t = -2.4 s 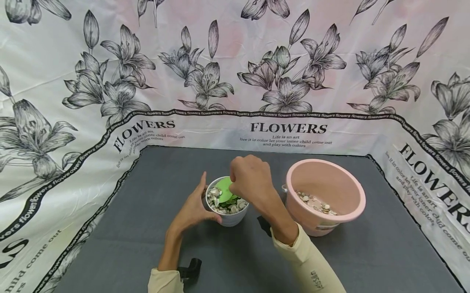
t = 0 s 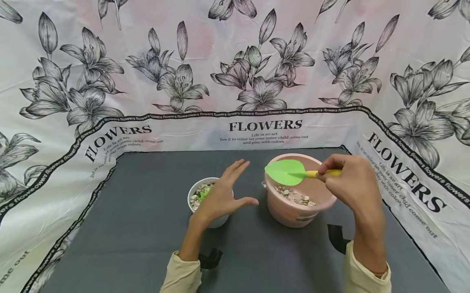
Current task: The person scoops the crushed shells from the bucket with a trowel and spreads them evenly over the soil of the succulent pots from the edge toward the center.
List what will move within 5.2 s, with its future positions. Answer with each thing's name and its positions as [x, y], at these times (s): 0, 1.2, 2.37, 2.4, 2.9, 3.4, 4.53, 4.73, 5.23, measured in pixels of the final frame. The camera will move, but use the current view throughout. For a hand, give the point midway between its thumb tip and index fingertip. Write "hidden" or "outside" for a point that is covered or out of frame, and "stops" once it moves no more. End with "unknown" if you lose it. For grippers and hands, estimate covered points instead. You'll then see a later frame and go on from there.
green trowel with yellow handle: [296, 173] [295, 187] [309, 182] [309, 182] [310, 178] [294, 176] [217, 184] [217, 180] [219, 175]
left hand: [257, 181] [281, 187] [280, 185] [280, 185] [270, 180] [248, 178] [206, 196] stops
right hand: [324, 174] [313, 182] [337, 182] [337, 182] [340, 180] [324, 176] [237, 171] [234, 170] [242, 168]

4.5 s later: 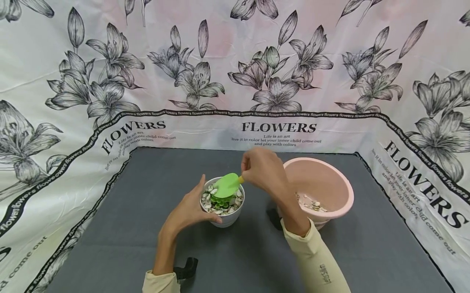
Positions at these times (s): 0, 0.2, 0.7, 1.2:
green trowel with yellow handle: [231, 184] [231, 180] [234, 175] hidden

